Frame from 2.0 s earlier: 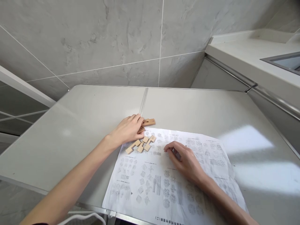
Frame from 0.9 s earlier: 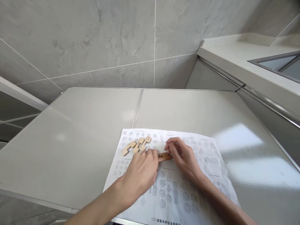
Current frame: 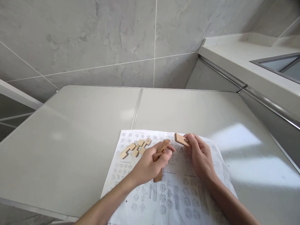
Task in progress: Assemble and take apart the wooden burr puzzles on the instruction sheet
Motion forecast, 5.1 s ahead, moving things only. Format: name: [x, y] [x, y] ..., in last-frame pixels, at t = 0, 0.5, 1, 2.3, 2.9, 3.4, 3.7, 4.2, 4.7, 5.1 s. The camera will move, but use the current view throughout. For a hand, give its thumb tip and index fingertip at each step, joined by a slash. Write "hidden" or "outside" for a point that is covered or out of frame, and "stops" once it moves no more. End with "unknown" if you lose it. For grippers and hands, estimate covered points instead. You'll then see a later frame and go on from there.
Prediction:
brown slotted wooden slat marked 2: [160, 152] [150, 159] [149, 159] [158, 142] [162, 142] [163, 144] [165, 150] [167, 152] [160, 140] [164, 145]
brown notched wooden slat: [158, 172] [155, 150] [154, 147] [168, 146] [167, 160] [168, 163] [168, 168] [170, 168] [162, 150] [163, 149]
brown wooden slat with side-opening slot: [183, 141] [181, 143] [175, 159] [190, 181] [183, 189] [183, 191] [185, 194] [187, 193] [179, 184] [177, 183]
left hand: [172, 150]/[175, 154] [157, 137]/[156, 150] [156, 138]/[153, 151] [160, 139]/[168, 143] [161, 146]/[170, 137] [161, 152]/[170, 138] [162, 155]/[175, 147] [164, 157]/[176, 148] [161, 145]/[170, 136] [164, 150]/[174, 141]
right hand: [187, 134]/[183, 144] [183, 137]/[180, 141] [176, 150]/[173, 154] [169, 162]/[179, 173] [165, 168]/[171, 178] [164, 171]/[171, 180] [165, 175]/[173, 184] [166, 170]/[173, 182] [164, 160]/[167, 171] [164, 157]/[171, 170]

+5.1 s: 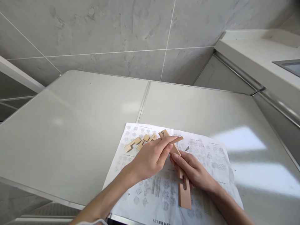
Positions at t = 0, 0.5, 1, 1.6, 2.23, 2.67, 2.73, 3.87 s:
brown slotted wooden slat marked 2: [172, 141] [178, 141] [178, 141] [177, 141] [172, 139] [171, 147] [171, 148] hidden
brown notched wooden slat: [171, 145] [176, 140] [174, 139] [182, 139] [175, 140] [176, 152] [176, 153] hidden
brown wooden slat with side-opening slot: [183, 181] [181, 174] [175, 174] [205, 132] [198, 133] [194, 141] [194, 143] [188, 158]
left hand: [173, 147]/[184, 139] [173, 146]/[179, 139] [172, 144]/[179, 140] [175, 140]/[182, 141] [165, 130]/[178, 137] [168, 132]/[175, 153] [169, 133]/[175, 155] unknown
right hand: [172, 154]/[176, 168] [175, 149]/[175, 161] [170, 154]/[173, 165] [206, 137]/[197, 139] [200, 134]/[196, 140] [200, 140]/[190, 143] [200, 143]/[190, 146] [193, 154]/[183, 154]

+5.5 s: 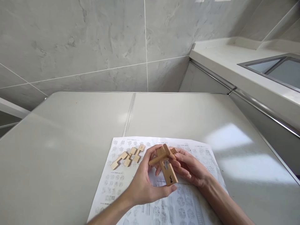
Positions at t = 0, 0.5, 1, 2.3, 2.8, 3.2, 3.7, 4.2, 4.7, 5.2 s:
brown slotted wooden slat marked 2: [161, 157] [161, 157] [161, 157] [165, 159] [166, 165] [168, 164] [199, 141] [209, 147] stops
brown notched wooden slat: [166, 167] [166, 166] [166, 166] [165, 168] [166, 170] [167, 167] [200, 141] [210, 147] [209, 145] [209, 145]
brown wooden slat with side-opening slot: [169, 154] [169, 154] [169, 154] [160, 161] [162, 164] [167, 163] [199, 142] [209, 149] [207, 146] [207, 146]
pale notched wooden block: [119, 160] [119, 160] [119, 160] [119, 160] [119, 160] [119, 160] [119, 160] [119, 160] [123, 159] [133, 163]
pale notched wooden block: [130, 157] [130, 157] [130, 157] [130, 157] [130, 157] [130, 157] [130, 157] [130, 157] [130, 160] [138, 159]
right hand: [173, 152]/[175, 162] [172, 153]/[169, 158] [173, 154]/[170, 159] [167, 159]/[165, 160] [170, 171]/[168, 175] [174, 175]/[172, 187] [195, 149]/[199, 144] [210, 154]/[214, 157] [199, 181]/[211, 196] [201, 182]/[206, 192]

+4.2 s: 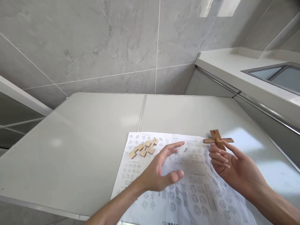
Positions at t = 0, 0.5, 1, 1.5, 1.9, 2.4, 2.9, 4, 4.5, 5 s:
pale notched wooden block: [136, 151] [139, 148] [147, 152] [159, 153] [162, 155] [159, 149] [162, 148] [162, 150] stops
pale notched wooden block: [146, 148] [145, 149] [153, 148] [166, 152] [170, 155] stops
pale notched wooden block: [153, 146] [153, 146] [155, 144] [166, 146] [172, 153] [171, 154] [172, 151] [162, 149] stops
left hand: [184, 176]/[184, 144] [144, 173]/[155, 138] [158, 166]/[166, 133] [174, 165]/[175, 141] [177, 177]/[177, 141] [169, 163]/[165, 142] [170, 161]/[166, 140] [167, 161]/[164, 141] [167, 165]/[164, 143] [167, 165]/[164, 143]
right hand: [219, 145]/[223, 146] [211, 164]/[222, 178] [213, 163]/[217, 173] [204, 161]/[210, 171] [192, 173]/[189, 170] [177, 159]/[178, 159] [183, 156]/[183, 160] [170, 149]/[170, 151] [169, 143]/[170, 149] [169, 143]/[170, 148]

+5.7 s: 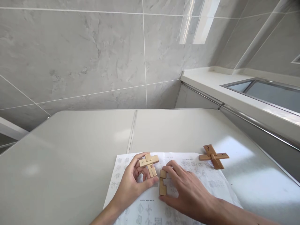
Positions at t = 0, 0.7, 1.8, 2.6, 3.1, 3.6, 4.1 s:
pale notched wooden block: [150, 166] [162, 189] [161, 187] [176, 166] [191, 154] stops
pale notched wooden block: [163, 182] [173, 194] [162, 184] [177, 164] [192, 153] stops
pale notched wooden block: [149, 161] [162, 181] [160, 179] [176, 166] [191, 155] stops
left hand: [158, 176]/[149, 155] [169, 213]/[166, 175] [169, 214]/[162, 174] [163, 197]/[154, 162] [144, 168]/[128, 178] [139, 166]/[121, 176] [136, 159]/[117, 172]
right hand: [166, 197]/[163, 178] [180, 220]/[167, 191] [165, 183]/[163, 183] [180, 167]/[185, 185] [195, 156]/[196, 163] [183, 165]/[194, 179] [180, 158]/[201, 168]

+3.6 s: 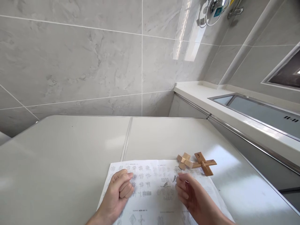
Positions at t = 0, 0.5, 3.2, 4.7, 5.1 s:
brown slotted wooden slat marked 2: [203, 164] [203, 164] [203, 164] [201, 159] [205, 145]
brown notched wooden slat: [205, 164] [205, 164] [205, 164] [202, 159] [206, 145]
brown wooden slat with side-opening slot: [204, 165] [204, 165] [204, 165] [201, 157] [205, 144]
left hand: [134, 174]/[115, 185] [131, 167]/[111, 181] [91, 158]/[78, 172] [93, 157]/[81, 170] [94, 157]/[83, 171]
right hand: [176, 172]/[187, 186] [173, 165]/[193, 175] [214, 178]/[219, 184] [204, 160]/[205, 177] [209, 150]/[216, 168]

